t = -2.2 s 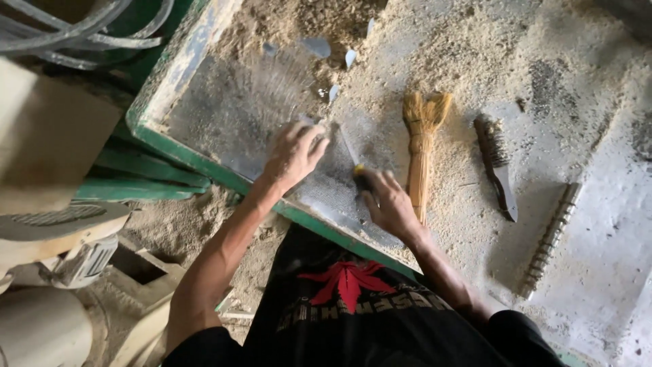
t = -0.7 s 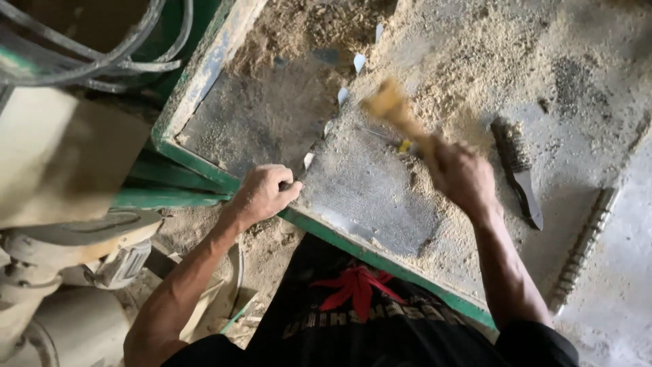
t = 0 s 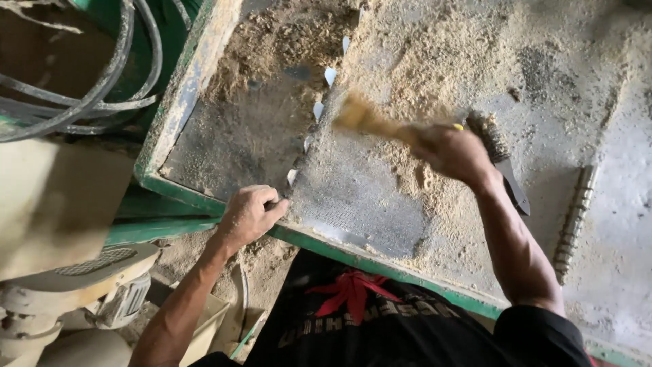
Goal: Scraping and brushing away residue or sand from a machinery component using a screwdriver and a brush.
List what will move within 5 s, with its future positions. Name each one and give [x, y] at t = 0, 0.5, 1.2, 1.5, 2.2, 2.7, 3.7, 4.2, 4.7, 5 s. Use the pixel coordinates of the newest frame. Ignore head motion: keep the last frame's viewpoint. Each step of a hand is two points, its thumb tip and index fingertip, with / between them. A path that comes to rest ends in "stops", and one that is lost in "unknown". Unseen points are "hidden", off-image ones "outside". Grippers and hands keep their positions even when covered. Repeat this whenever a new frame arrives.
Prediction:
yellow and black screwdriver: [387, 158] [387, 158] [387, 158] [387, 158] [409, 131] [401, 184] [282, 181] [330, 193] [344, 183] [342, 179]
straw hand brush: [395, 131] [393, 71] [403, 145] [372, 206] [368, 216] stops
left hand: [285, 203]/[268, 209] [283, 200]/[269, 207] [284, 201]/[269, 205] [284, 198]/[274, 206] [262, 186]/[254, 176] [279, 150]/[280, 127] [268, 86]/[248, 47] [299, 45]/[277, 15] [319, 25]/[305, 3] [312, 4]/outside
right hand: [413, 144]/[408, 123] [416, 86]/[416, 82] [422, 165]/[414, 147] [388, 232]/[387, 206] [423, 131]/[420, 122] [415, 194]/[416, 181] [300, 208]/[321, 185] [340, 214]/[361, 198] [350, 205]/[367, 190] [348, 203]/[366, 187]

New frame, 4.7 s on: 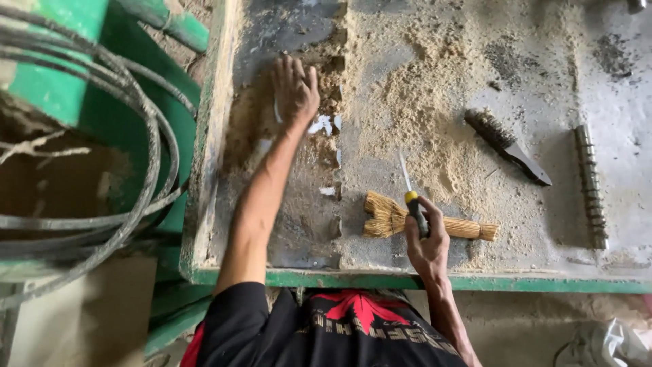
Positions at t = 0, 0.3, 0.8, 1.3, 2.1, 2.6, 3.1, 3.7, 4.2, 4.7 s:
yellow and black screwdriver: [412, 197] [409, 194] [410, 195] [411, 193] [411, 194] [397, 197] [266, 175] [283, 177] [278, 166] [275, 151]
left hand: [316, 69]/[294, 54] [310, 52]/[331, 40] [315, 67]/[322, 55] [365, 103]/[365, 89] [298, 104]/[272, 85] [306, 113]/[312, 113] [265, 171]/[258, 142] [292, 182]/[300, 154] [293, 153]/[291, 135] [289, 139]/[298, 130]
right hand: [412, 218]/[422, 198] [410, 216]/[421, 196] [411, 216]/[420, 196] [413, 214]/[422, 193] [416, 210]/[430, 188] [399, 212]/[409, 188] [281, 187]/[277, 163] [289, 179]/[294, 168] [282, 163]/[284, 155] [278, 148]/[282, 131]

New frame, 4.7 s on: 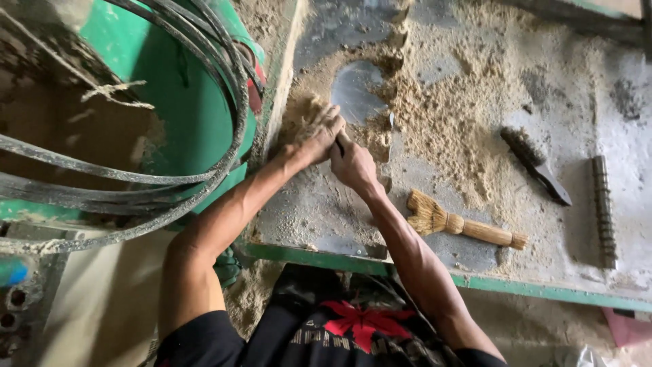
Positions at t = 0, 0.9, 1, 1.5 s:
yellow and black screwdriver: [338, 144] [341, 159] [328, 122] [334, 151]
left hand: [331, 139]/[343, 131] [341, 145]/[347, 133] [323, 104]/[319, 106] [338, 142]/[339, 128]
right hand: [336, 143]/[337, 128] [338, 160]/[342, 151] [323, 124]/[329, 114] [332, 156]/[329, 153]

